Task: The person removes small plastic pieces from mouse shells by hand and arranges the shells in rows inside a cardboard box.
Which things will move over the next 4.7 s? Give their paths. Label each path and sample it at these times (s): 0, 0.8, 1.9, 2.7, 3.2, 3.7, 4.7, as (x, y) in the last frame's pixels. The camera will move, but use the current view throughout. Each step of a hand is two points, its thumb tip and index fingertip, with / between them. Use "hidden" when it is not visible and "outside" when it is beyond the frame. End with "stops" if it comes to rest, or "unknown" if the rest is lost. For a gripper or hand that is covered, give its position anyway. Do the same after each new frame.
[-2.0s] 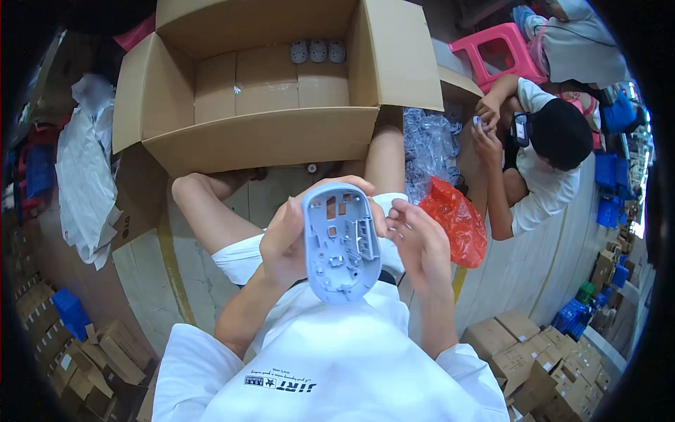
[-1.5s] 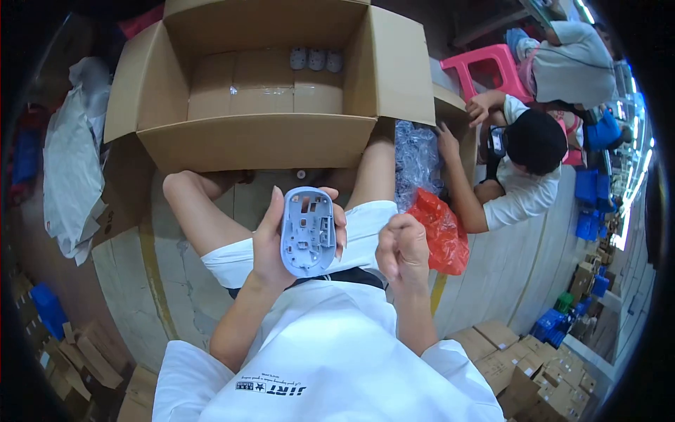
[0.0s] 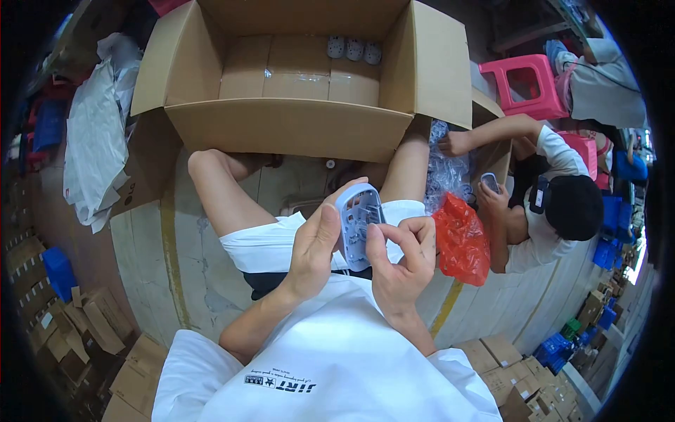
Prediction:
light blue mouse shell: (361, 226) (366, 217) (371, 224) (401, 182) (410, 178) (386, 187) (342, 214)
left hand: (328, 205)/(359, 183) (358, 228)/(361, 189) (362, 232)/(360, 197) (399, 182)/(395, 162) (408, 177)/(405, 159) (384, 189)/(381, 169) (334, 219)/(338, 191)
right hand: (371, 231)/(377, 232) (365, 233)/(372, 228) (375, 232)/(384, 208) (445, 186)/(443, 183) (437, 185)/(439, 186) (443, 192)/(443, 193) (396, 222)/(402, 210)

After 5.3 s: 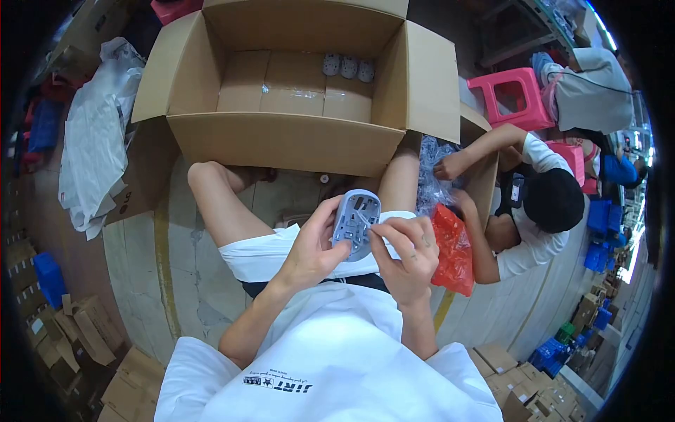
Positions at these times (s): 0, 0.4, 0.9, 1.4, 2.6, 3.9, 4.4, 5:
light blue mouse shell: (355, 224) (366, 216) (363, 213) (352, 203) (362, 187) (296, 63) (303, 68) (313, 65)
left hand: (348, 248)/(353, 198) (359, 248)/(366, 191) (357, 239)/(363, 182) (346, 240)/(346, 189) (358, 204)/(361, 154) (291, 46)/(294, 42) (308, 64)/(304, 57) (330, 42)/(321, 49)
right hand: (375, 232)/(376, 227) (375, 234)/(374, 231) (374, 228)/(371, 221) (363, 245)/(357, 235) (375, 179)/(375, 169) (348, 72)/(348, 66) (353, 84)/(354, 79) (448, 132)/(448, 130)

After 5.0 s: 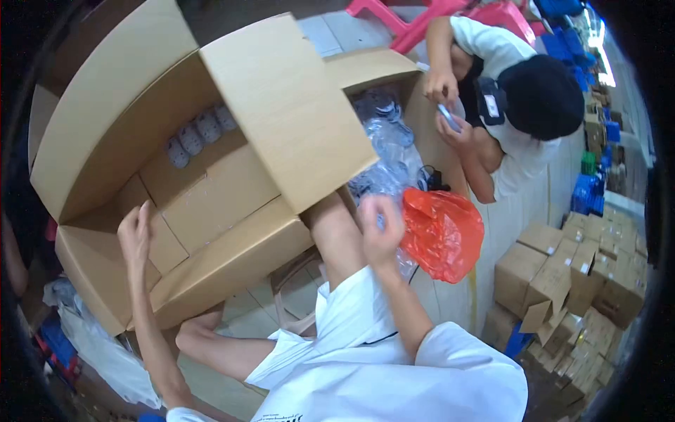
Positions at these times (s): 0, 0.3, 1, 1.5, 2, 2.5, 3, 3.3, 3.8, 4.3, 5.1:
light blue mouse shell: hidden (402, 105) (388, 327) (340, 396) (324, 414) (322, 411) (320, 414) outside outside outside outside
left hand: (145, 208)/(148, 223) (170, 306)/(177, 301) (392, 316)/(388, 302) (332, 390)/(334, 379) (320, 413)/(321, 400) (315, 409)/(319, 396) (307, 417)/(314, 398) outside outside outside outside
right hand: (362, 203)/(361, 199) (396, 110)/(398, 105) (451, 315)/(450, 312) (466, 236)/(452, 223) (446, 143)/(429, 140) (437, 215)/(424, 207) (426, 388)/(424, 382) outside outside outside outside

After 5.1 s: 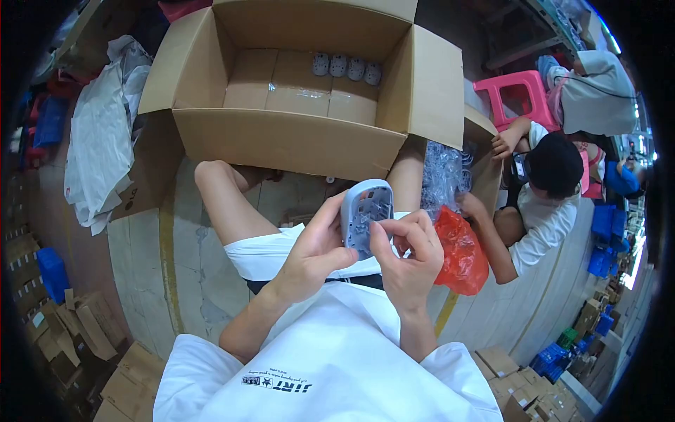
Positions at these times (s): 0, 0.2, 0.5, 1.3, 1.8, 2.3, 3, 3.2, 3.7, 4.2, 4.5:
light blue mouse shell: (367, 217) (367, 216) (367, 213) (365, 220) (361, 217) (368, 198) (386, 209) (375, 216) (340, 219) (345, 217) (337, 212)
small gray plastic piece: hidden hidden hidden hidden hidden hidden (455, 210) (450, 216) (350, 220) (333, 225) hidden
left hand: (354, 257)/(363, 194) (358, 257)/(363, 192) (361, 241)/(363, 198) (358, 225)/(360, 201) (361, 218)/(363, 195) (382, 192)/(381, 182) (405, 205)/(404, 192) (386, 214)/(387, 197) (328, 240)/(330, 204) (328, 250)/(332, 203) (327, 230)/(329, 193)
right hand: (374, 229)/(379, 230) (371, 229)/(375, 227) (368, 229)/(373, 231) (373, 225)/(379, 201) (376, 217)/(379, 199) (435, 200)/(434, 199) (460, 205)/(458, 202) (457, 212)/(458, 202) (363, 236)/(363, 227) (343, 241)/(339, 233) (354, 222)/(353, 212)

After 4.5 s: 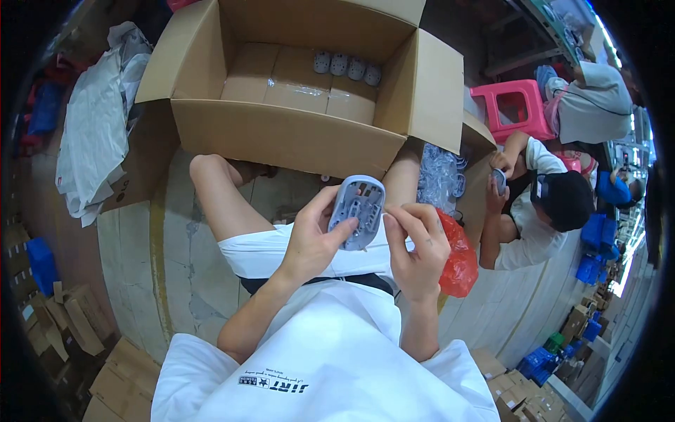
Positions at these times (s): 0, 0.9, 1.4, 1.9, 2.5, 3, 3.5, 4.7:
light blue mouse shell: (356, 212) (340, 69) (314, 52) (321, 60) stops
left hand: (351, 229)/(356, 191) (341, 48)/(338, 34) (319, 53)/(310, 43) (322, 51)/(318, 50) (382, 138)/(383, 145) (420, 217)/(417, 210) (391, 204)/(389, 200) (470, 190)/(465, 189)
right hand: (383, 222)/(385, 211) (381, 83)/(390, 68) (383, 91)/(386, 85) (408, 103)/(412, 93) (495, 303)/(494, 298) (480, 263)/(477, 259) (469, 288)/(465, 283) (466, 210)/(467, 207)

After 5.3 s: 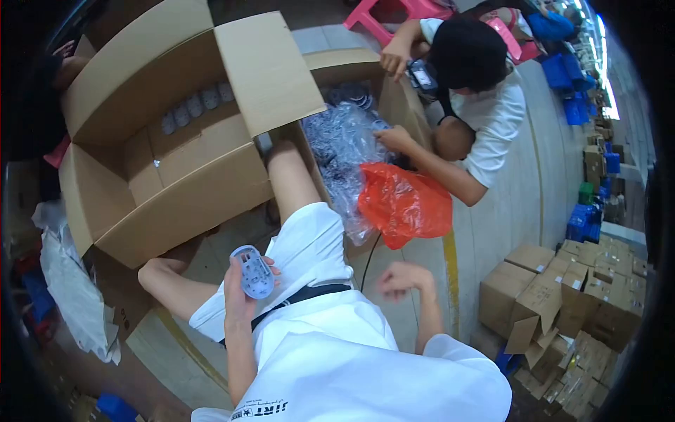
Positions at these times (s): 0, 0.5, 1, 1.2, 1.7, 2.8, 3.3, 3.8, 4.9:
light blue mouse shell: (253, 272) (270, 271) (247, 275) (238, 274) (177, 320) (176, 324) (181, 316) (182, 314) (198, 308)
left hand: (235, 256)/(257, 252) (251, 255)/(273, 251) (230, 260)/(250, 252) (236, 271)/(243, 254) (187, 328)/(175, 304) (186, 345)/(167, 303) (197, 352)/(174, 299) (200, 347)/(172, 297) (195, 316)/(182, 293)
right hand: (382, 271)/(383, 272) (396, 180)/(402, 174) (415, 233)/(415, 224) (376, 269)/(373, 264) (195, 318)/(192, 314) (201, 323)/(200, 320) (199, 319)/(198, 319) (200, 319)/(199, 319) (205, 313)/(196, 290)

